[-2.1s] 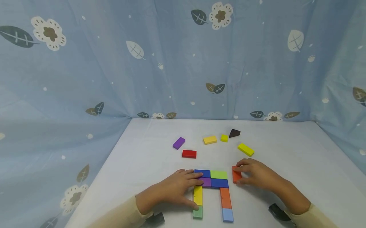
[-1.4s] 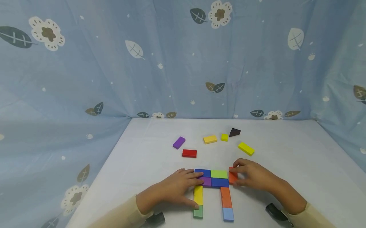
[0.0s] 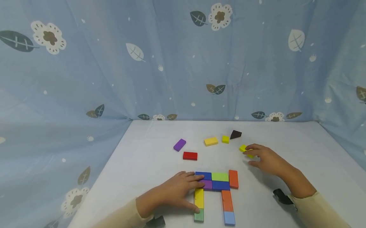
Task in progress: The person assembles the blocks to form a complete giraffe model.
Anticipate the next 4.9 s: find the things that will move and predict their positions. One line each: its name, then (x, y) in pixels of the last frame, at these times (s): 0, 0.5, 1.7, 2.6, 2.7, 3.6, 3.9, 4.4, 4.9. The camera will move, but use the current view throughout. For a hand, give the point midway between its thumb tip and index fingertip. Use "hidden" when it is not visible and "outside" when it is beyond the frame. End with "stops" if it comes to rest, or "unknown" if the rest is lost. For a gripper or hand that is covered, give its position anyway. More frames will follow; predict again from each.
bright yellow rectangular block: (245, 150) (247, 151) (237, 156) (230, 161) stops
right hand: (246, 161) (249, 154) (235, 157) (229, 162) (230, 163) (230, 164) (229, 164) (229, 164) (223, 147)

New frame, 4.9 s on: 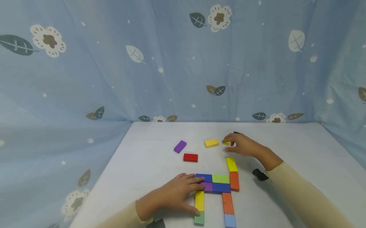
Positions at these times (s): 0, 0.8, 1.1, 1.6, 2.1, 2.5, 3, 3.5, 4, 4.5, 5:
small yellow square block: (226, 143) (234, 135) (237, 135) (242, 134) stops
pale orange-yellow rectangular block: (212, 143) (212, 143) (212, 143) (211, 143) (221, 144) (224, 145) (226, 147) (228, 150) stops
right hand: (223, 149) (234, 136) (232, 135) (211, 143) (217, 142) (221, 143) (225, 145) (225, 148) stops

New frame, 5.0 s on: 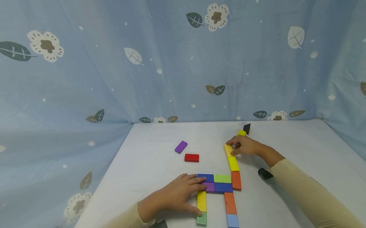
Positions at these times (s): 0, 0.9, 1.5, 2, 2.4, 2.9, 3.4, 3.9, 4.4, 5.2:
red rectangular block: (192, 158) (192, 158) (192, 158) (192, 158) (191, 158) (192, 157) (201, 148) (209, 142) (213, 140) (221, 138)
right hand: (227, 150) (228, 154) (216, 153) (192, 158) (190, 160) (189, 160) (198, 150) (207, 143) (212, 141) (222, 137)

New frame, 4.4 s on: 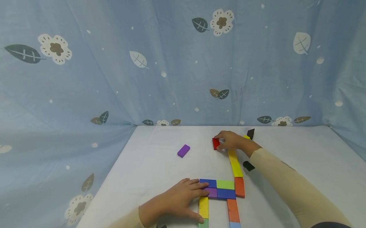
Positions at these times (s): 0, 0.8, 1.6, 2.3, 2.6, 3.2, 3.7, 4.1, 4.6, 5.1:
small yellow square block: (246, 137) hidden hidden hidden hidden hidden hidden (247, 139) (245, 140) (237, 138)
red rectangular block: (216, 144) (224, 142) (229, 143) stops
right hand: (215, 145) (225, 141) (230, 142) (231, 143) (231, 143) (231, 143) (236, 141) (246, 140) (247, 139) (240, 138)

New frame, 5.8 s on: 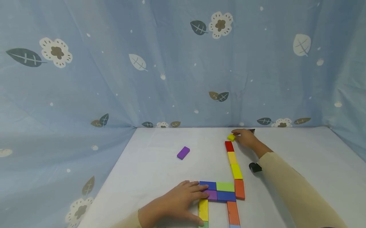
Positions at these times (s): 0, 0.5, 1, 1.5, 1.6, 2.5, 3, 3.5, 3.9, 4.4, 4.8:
dark brown trapezoid block: (252, 131) (252, 131) (252, 131) (252, 131) (252, 131) (252, 131) (248, 133) (250, 134) (249, 135) (246, 137) (244, 139)
right hand: (234, 136) (230, 135) (229, 137) (228, 138) (229, 138) (229, 138) (243, 130) (250, 131) (250, 133) (246, 135) (244, 137)

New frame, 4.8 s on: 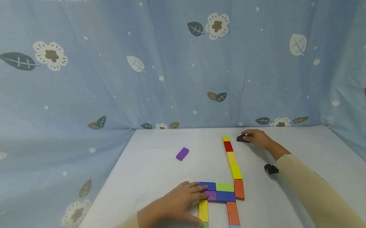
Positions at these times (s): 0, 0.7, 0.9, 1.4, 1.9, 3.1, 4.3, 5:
right hand: (243, 137) (238, 137) (237, 137) (236, 137) (235, 137) (244, 142) (232, 184) (229, 189)

